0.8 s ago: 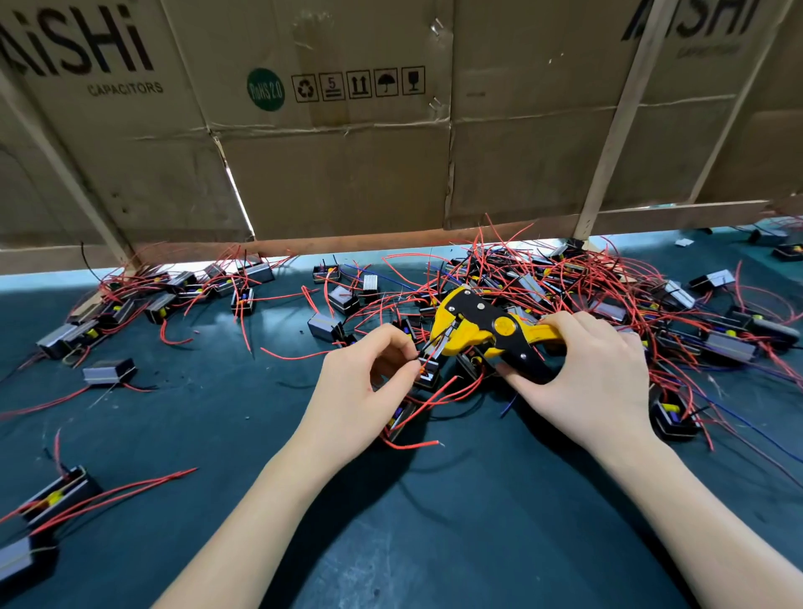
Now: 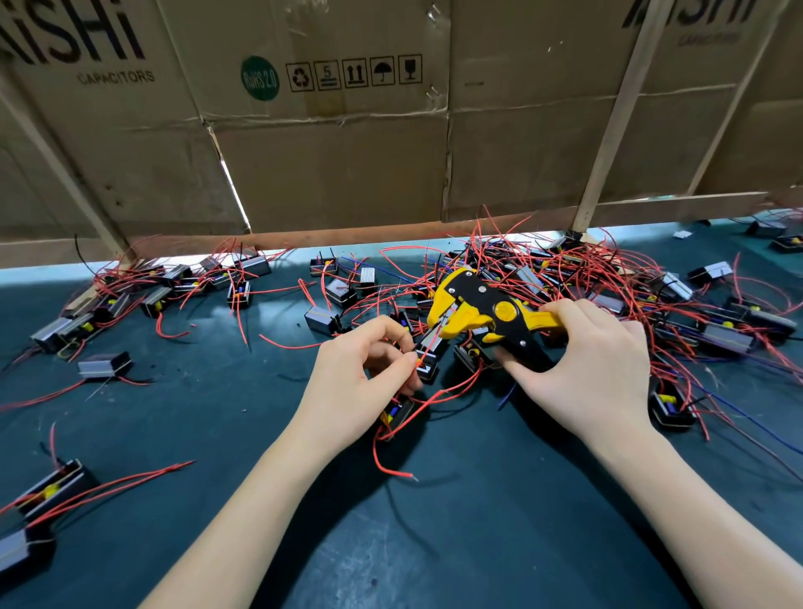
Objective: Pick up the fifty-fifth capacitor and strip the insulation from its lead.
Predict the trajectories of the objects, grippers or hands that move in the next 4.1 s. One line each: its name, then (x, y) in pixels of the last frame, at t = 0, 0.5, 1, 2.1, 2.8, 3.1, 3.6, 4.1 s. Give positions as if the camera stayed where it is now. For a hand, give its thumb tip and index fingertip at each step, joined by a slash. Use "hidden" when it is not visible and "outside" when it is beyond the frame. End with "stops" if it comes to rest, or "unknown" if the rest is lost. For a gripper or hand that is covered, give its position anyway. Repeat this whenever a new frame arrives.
yellow and black wire stripper: (489, 314) (496, 311) (497, 314) (503, 310) (482, 325) (477, 327) (487, 320) (441, 452)
black capacitor with red leads: (395, 412) (394, 412) (391, 424) (381, 423) (382, 419) (380, 421) (364, 388) (309, 354)
left hand: (409, 360)/(408, 361) (407, 357)/(407, 363) (423, 352)/(418, 365) (414, 344)/(412, 363) (413, 341)/(413, 359) (411, 336)/(410, 358) (371, 400)/(386, 381) (318, 347)/(322, 342)
right hand: (500, 347)/(540, 323) (505, 341)/(548, 328) (507, 344)/(551, 328) (508, 344)/(555, 325) (490, 360)/(533, 344) (486, 359)/(533, 344) (491, 366)/(526, 335) (466, 499)/(457, 427)

